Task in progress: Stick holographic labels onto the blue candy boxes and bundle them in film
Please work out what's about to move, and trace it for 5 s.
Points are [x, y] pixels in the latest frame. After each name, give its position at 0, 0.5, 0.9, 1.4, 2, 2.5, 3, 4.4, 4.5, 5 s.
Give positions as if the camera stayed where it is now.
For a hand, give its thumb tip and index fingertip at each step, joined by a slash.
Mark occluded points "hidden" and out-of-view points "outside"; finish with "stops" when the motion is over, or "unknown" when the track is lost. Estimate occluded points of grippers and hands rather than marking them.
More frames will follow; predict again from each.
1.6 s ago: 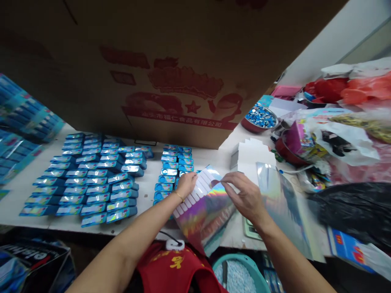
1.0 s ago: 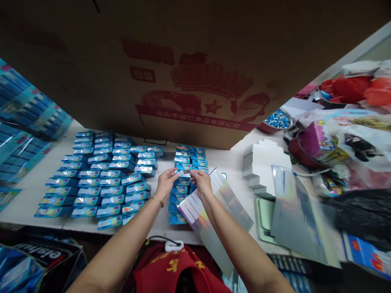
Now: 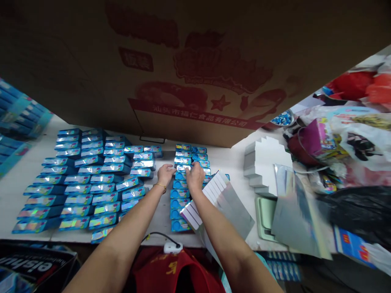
holographic label sheet: [224, 213] [217, 218] [221, 220] [223, 221] [219, 222] [219, 222] [219, 222] [227, 218] [230, 220] [254, 216]
holographic label strip: hidden hidden hidden [229, 176] [209, 178] [179, 180] [180, 177] hidden hidden hidden
left hand: [176, 169]/[173, 166] [211, 177]/[210, 176] [222, 177]/[224, 177] [224, 178]/[226, 179] [205, 185]/[202, 174] [167, 173]/[170, 174] [173, 175]/[170, 170] [213, 189]/[210, 183] [218, 190]/[216, 189] [219, 189]/[210, 175]
right hand: [190, 168]/[191, 166] [231, 166]/[224, 160] [228, 176]/[221, 173] [237, 179]/[232, 179] [218, 181]/[219, 184] [185, 180]/[189, 182] [186, 176]/[189, 180] [251, 233]/[243, 226] [252, 226]/[243, 220] [288, 201]/[281, 201]

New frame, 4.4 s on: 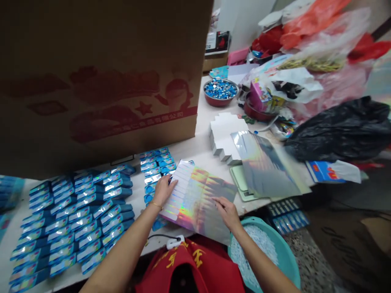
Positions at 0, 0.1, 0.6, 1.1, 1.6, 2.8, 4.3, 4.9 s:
holographic label sheet: [199, 200] [201, 200] [206, 188] [193, 191] [185, 195] [204, 189] [194, 194] [195, 202]
left hand: [176, 181]/[175, 176] [181, 180]/[181, 180] [163, 179]/[161, 171] [157, 193]/[156, 182] [157, 197]/[163, 195] [180, 177]/[181, 180] [143, 191]/[140, 186] [164, 191]/[162, 185]
right hand: [217, 203]/[210, 200] [213, 197]/[207, 195] [223, 163]/[223, 166] [224, 172]/[225, 153] [197, 193]/[192, 169] [197, 161]/[194, 158] [154, 186]/[155, 188] [180, 175]/[175, 173]

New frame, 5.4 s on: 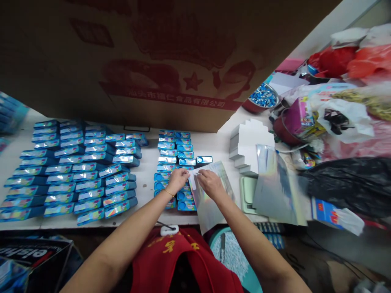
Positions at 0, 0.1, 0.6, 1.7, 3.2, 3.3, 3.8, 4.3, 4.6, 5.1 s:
holographic label strip: [194, 173] [198, 181] [174, 182] [160, 177] [163, 176] stops
holographic label strip: hidden hidden hidden hidden [184, 185] [176, 186] [156, 188] [160, 186] stops
left hand: [190, 175]/[190, 175] [190, 174]/[190, 174] [165, 185]/[165, 178] [153, 177]/[151, 172] [176, 189]/[176, 179] [169, 190]/[168, 182] [150, 186]/[150, 181] [153, 186]/[152, 182] [168, 180]/[170, 176] [188, 183]/[191, 181]
right hand: [201, 179]/[197, 178] [203, 181]/[201, 183] [181, 181]/[182, 184] [168, 176]/[167, 173] [191, 185]/[192, 188] [181, 187]/[183, 189] [164, 184]/[164, 187] [168, 192]/[165, 183] [194, 183]/[190, 177] [206, 178]/[204, 171]

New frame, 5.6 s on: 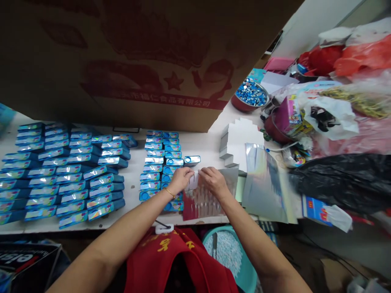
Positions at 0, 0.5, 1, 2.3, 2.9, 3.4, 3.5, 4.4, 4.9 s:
holographic label sheet: [208, 195] [201, 188] [196, 191] [196, 191] [203, 187] stops
holographic label strip: [198, 176] [203, 184] [153, 199] [150, 202] hidden hidden hidden hidden hidden
holographic label strip: hidden hidden hidden hidden [196, 168] [187, 186] [180, 186] [141, 196] [144, 196]
left hand: [194, 173]/[195, 175] [181, 164]/[183, 164] [146, 197]/[149, 189] [146, 190]/[149, 184] [190, 165]/[191, 167] [181, 170]/[185, 167] [173, 180]/[177, 175] [134, 196]/[134, 190] [138, 195]/[138, 190]
right hand: [202, 176]/[197, 173] [209, 185]/[206, 186] [160, 200]/[163, 201] [164, 206]/[159, 200] [200, 168]/[194, 163] [195, 186]/[195, 190] [187, 186]/[187, 190] [150, 193]/[150, 195] [153, 196]/[155, 192]

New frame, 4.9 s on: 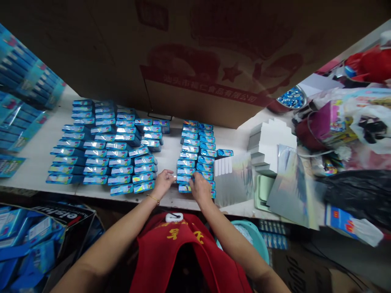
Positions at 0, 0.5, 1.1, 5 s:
row of blue candy boxes: [188, 160] [188, 160] [186, 159] [174, 159]
left hand: [176, 177]/[174, 172] [189, 184]/[186, 168] [194, 182]/[194, 170] [182, 181]/[191, 170]
right hand: [192, 180]/[191, 177] [208, 182]/[202, 175] [175, 154]/[187, 140] unknown

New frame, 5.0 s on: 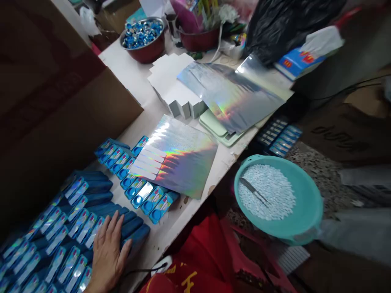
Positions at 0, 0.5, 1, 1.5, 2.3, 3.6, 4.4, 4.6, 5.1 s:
holographic label sheet: [175, 156] [175, 156] [174, 161] outside outside [165, 275] [172, 276] [169, 278] [167, 280]
holographic label strip: hidden hidden hidden hidden outside [145, 249] [151, 236] [149, 244] [149, 244]
row of blue candy boxes: [113, 218] [90, 226] stops
teal basin of white candies: [278, 198] [278, 198] [274, 196] [280, 226] stops
left hand: [129, 239]/[124, 217] [120, 213]/[112, 194] [141, 146]/[144, 148] unknown

